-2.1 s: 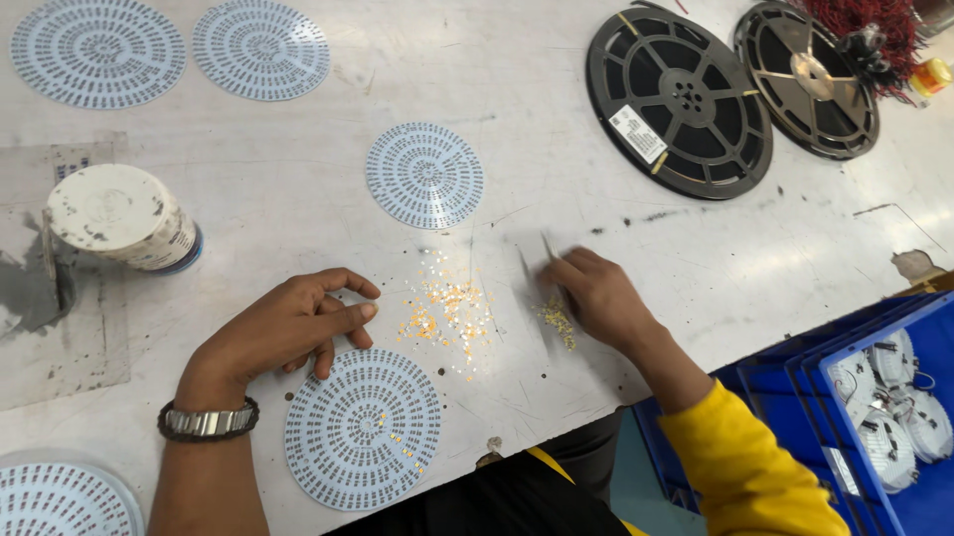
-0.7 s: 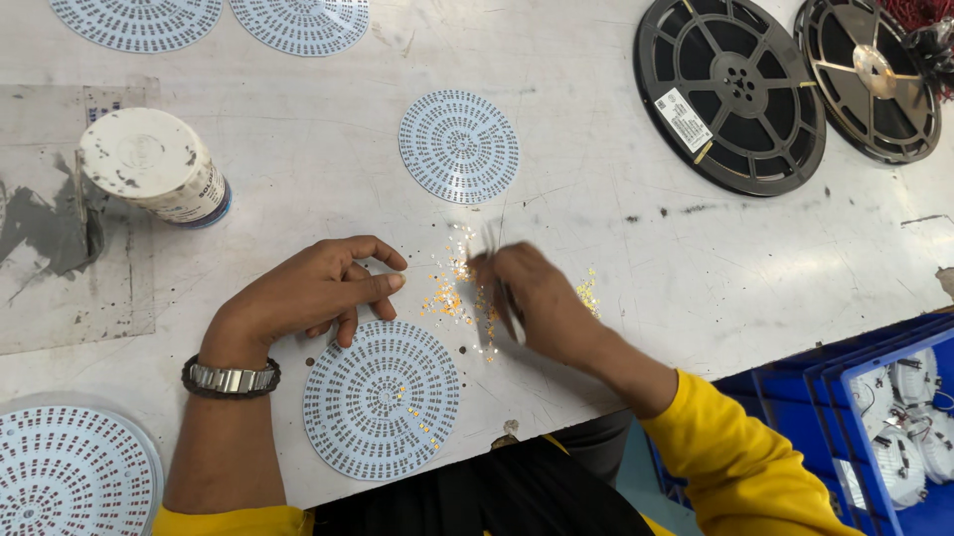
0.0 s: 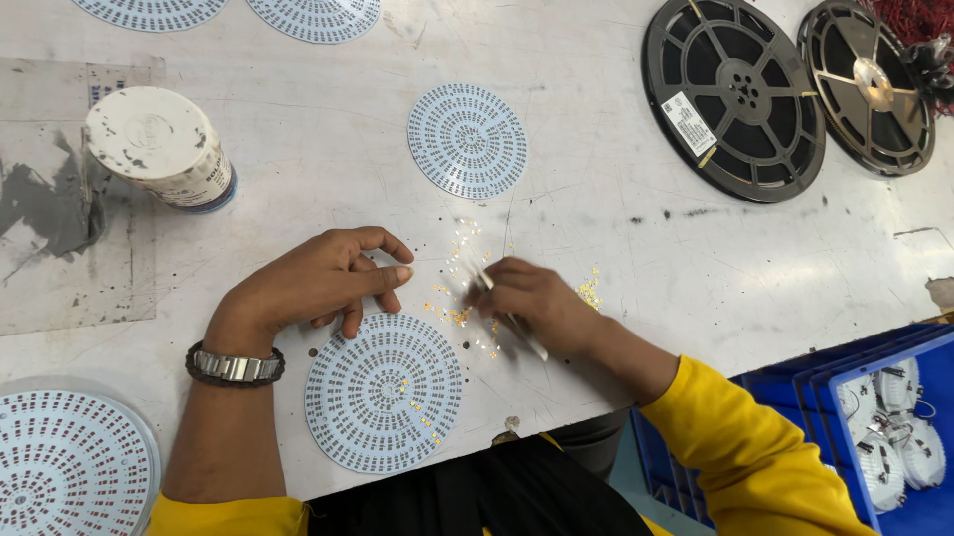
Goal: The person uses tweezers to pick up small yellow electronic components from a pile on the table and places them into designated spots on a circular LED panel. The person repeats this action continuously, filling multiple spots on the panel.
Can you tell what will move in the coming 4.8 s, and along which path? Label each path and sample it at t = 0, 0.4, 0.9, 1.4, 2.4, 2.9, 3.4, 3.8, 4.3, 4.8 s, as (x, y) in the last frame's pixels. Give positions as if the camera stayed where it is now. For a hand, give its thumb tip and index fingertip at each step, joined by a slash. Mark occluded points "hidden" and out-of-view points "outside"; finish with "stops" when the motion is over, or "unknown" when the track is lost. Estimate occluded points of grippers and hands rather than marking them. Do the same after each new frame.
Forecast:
metal tweezers: (510, 316) (547, 264) (515, 305) (536, 254) (533, 302) (548, 287) (534, 294) (571, 268) (565, 272) (566, 276)
pile of orange and white LED chips: (467, 302) (493, 291) (474, 295) (480, 283) (479, 285) (478, 287) (476, 283) (478, 291) stops
right hand: (483, 317)/(482, 311) (520, 266)/(525, 263) (494, 312)/(500, 299) (513, 260)/(520, 250) (526, 304)/(517, 297) (544, 286)/(530, 280) (537, 292)/(520, 282) (573, 270)/(556, 256) (562, 277)/(549, 264) (563, 279)/(549, 267)

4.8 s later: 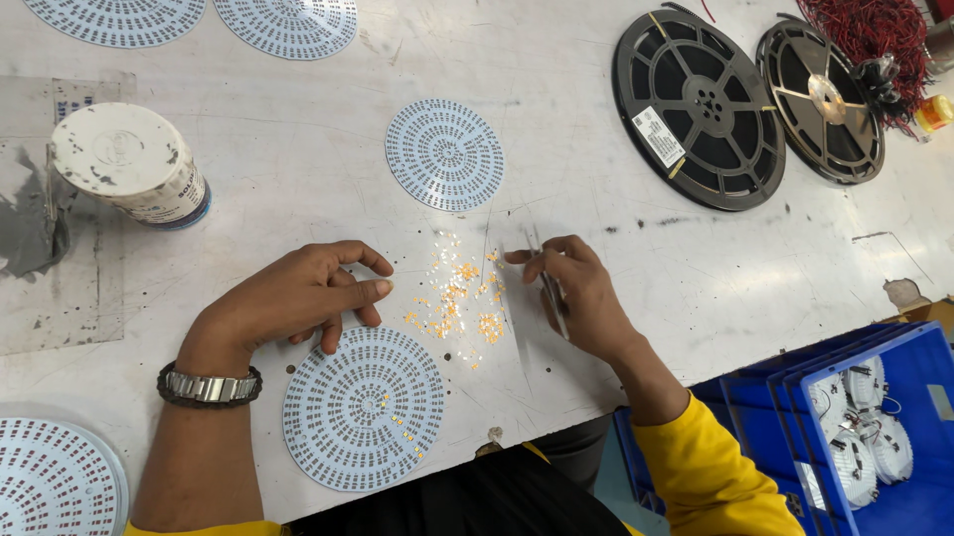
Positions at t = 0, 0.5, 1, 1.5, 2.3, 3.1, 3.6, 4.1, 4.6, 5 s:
metal tweezers: (549, 286) (615, 293) (600, 316) (592, 351) (651, 256) (604, 296) (589, 296) (535, 387) (560, 338) (551, 340)
left hand: (391, 287)/(385, 282) (393, 291)/(387, 285) (400, 297)/(388, 291) (392, 297)/(383, 290) (373, 290)/(370, 289) (368, 301)/(363, 298) (372, 298)/(366, 294) (372, 298)/(369, 293) (364, 294)/(358, 290) (365, 296)/(360, 292)
right hand: (546, 288)/(532, 277) (600, 284)/(599, 289) (582, 301)/(568, 294) (566, 347)/(568, 332) (633, 232)/(625, 227) (591, 299)/(584, 287) (577, 306)/(568, 290) (495, 401)/(514, 355) (516, 346)/(542, 317) (521, 359)/(535, 324)

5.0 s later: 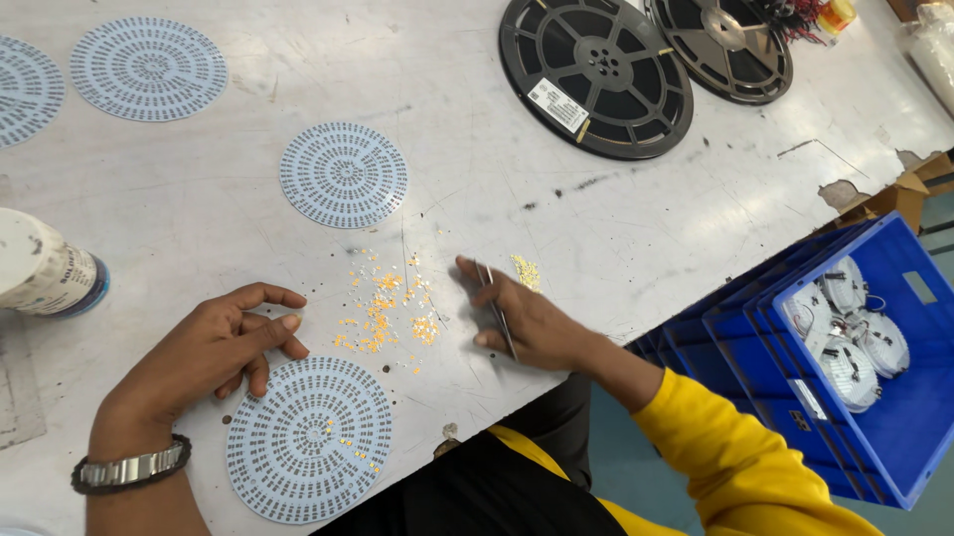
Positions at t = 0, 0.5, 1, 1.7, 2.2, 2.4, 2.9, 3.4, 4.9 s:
metal tweezers: (498, 313) (442, 199) (504, 292) (450, 327) (356, 219) (404, 230) (427, 309) (561, 378) (515, 317)
pile of orange and white LED chips: (385, 305) (385, 305) (385, 305) (385, 305) (351, 301) (363, 291) (343, 320) (368, 331) (368, 331)
left hand: (302, 315)/(303, 313) (295, 313)/(300, 308) (276, 313)/(285, 300) outside/(97, 531) (190, 495)/(126, 489) (211, 482)/(151, 466) (204, 523)/(133, 511) (254, 486)/(218, 445) (203, 335)/(236, 350)
right hand: (473, 338)/(480, 302) (404, 159)/(397, 162) (502, 275)/(477, 255) (423, 305)/(400, 283) (281, 173)/(266, 188) (357, 205)/(336, 218) (406, 295)/(389, 266) (577, 365)/(516, 345) (523, 323)/(497, 332)

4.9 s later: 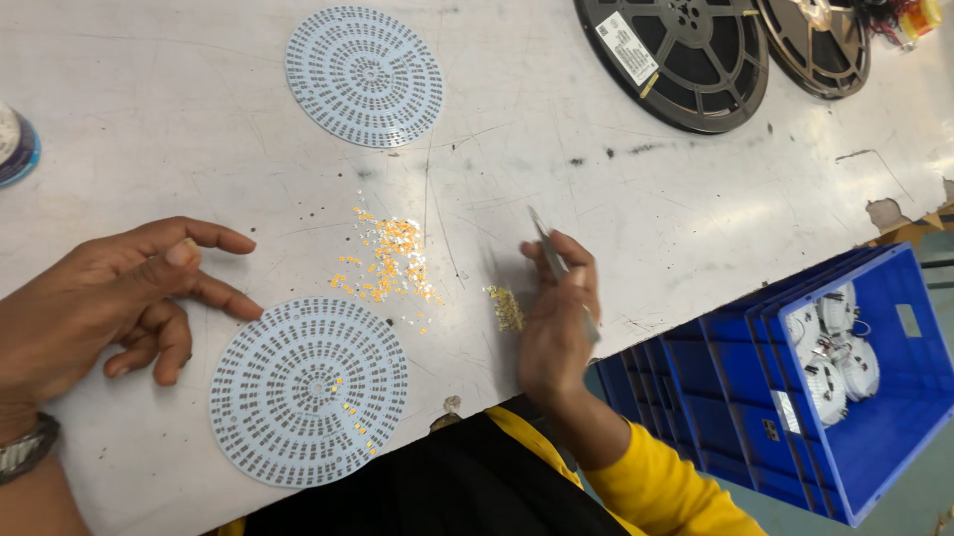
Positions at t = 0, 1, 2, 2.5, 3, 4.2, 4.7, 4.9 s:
metal tweezers: (563, 274) (525, 405) (552, 357) (479, 408) (481, 389) (471, 388) (504, 336) (541, 358)
small yellow LED chip: hidden hidden (489, 317) (393, 394) (398, 389) (387, 399) (415, 367) (457, 347)
left hand: (205, 231)/(238, 257) (239, 252)/(262, 263) (249, 261)/(254, 267) (336, 252)/(346, 244) (360, 273)/(369, 261) (354, 287)/(359, 268) stops
right hand: (574, 282)/(539, 287) (509, 412)/(507, 393) (529, 354)/(534, 340) (454, 405)/(450, 389) (450, 391)/(453, 374) (451, 401)/(437, 380) (481, 358)/(472, 342) (511, 352)/(518, 343)

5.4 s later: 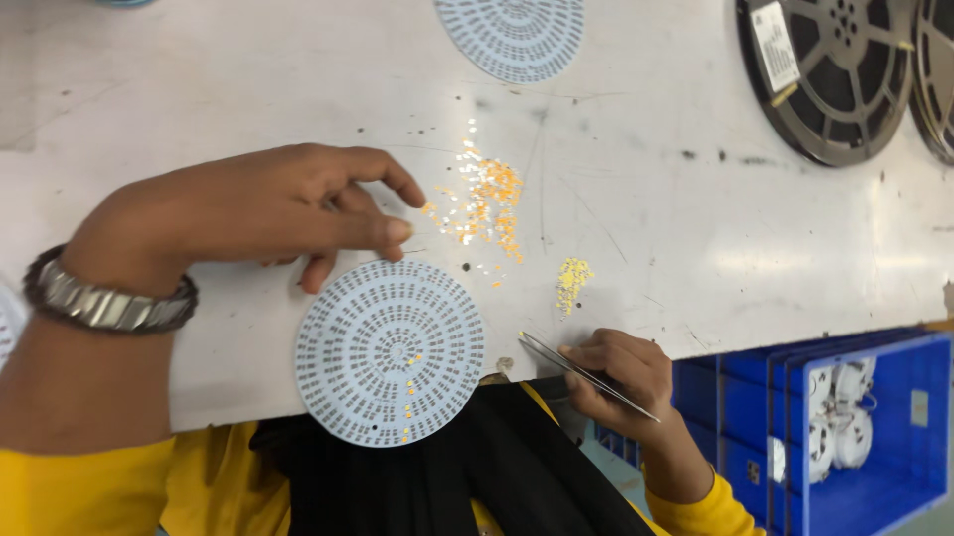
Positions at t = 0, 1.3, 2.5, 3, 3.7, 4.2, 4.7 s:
metal tweezers: (590, 378) (592, 369) (515, 410) (511, 406) (504, 398) (500, 391) (589, 357)
small yellow LED chip: (522, 337) (513, 333) (425, 374) (422, 373) (412, 363) (406, 361) (402, 369)
left hand: (421, 236)/(415, 204) (422, 229)/(425, 195) (434, 227)/(431, 200) (433, 227)/(431, 200) (432, 227)/(431, 197) (440, 227)/(431, 197) (421, 233)/(423, 202)
right hand: (566, 369)/(572, 353) (562, 359)/(567, 347) (488, 393)/(490, 381) (484, 395)/(486, 381) (476, 390)/(482, 375) (470, 381)/(478, 369) (559, 333)/(573, 332)

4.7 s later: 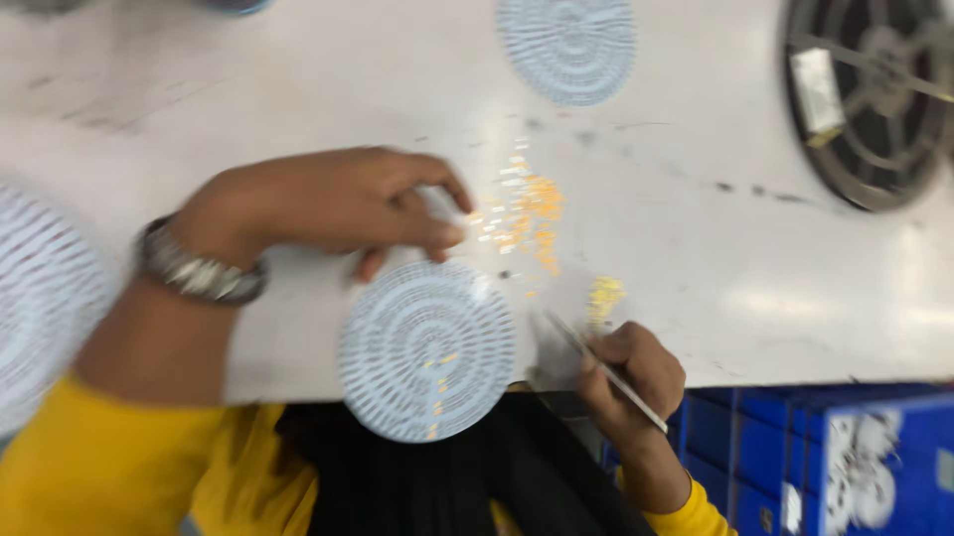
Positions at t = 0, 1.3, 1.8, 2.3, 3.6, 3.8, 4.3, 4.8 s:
metal tweezers: (611, 375) (603, 375) (600, 381) (598, 378) (604, 364) (606, 372) (527, 403) (510, 414)
small yellow LED chip: hidden (546, 318) (546, 318) (546, 318) (545, 309) (540, 317) (453, 352) (445, 354)
left hand: (464, 238)/(464, 210) (441, 251)/(445, 228) (439, 249)/(441, 225) (435, 249)/(440, 229) (467, 251)/(460, 223) (467, 246)/(464, 215) (478, 239)/(480, 213) (480, 240)/(479, 211)
right hand: (583, 349)/(596, 350) (576, 359)/(586, 348) (575, 367)/(586, 357) (570, 362)/(587, 354) (580, 353)/(592, 338) (578, 356)/(588, 345) (498, 387)/(509, 376) (488, 393)/(491, 380)

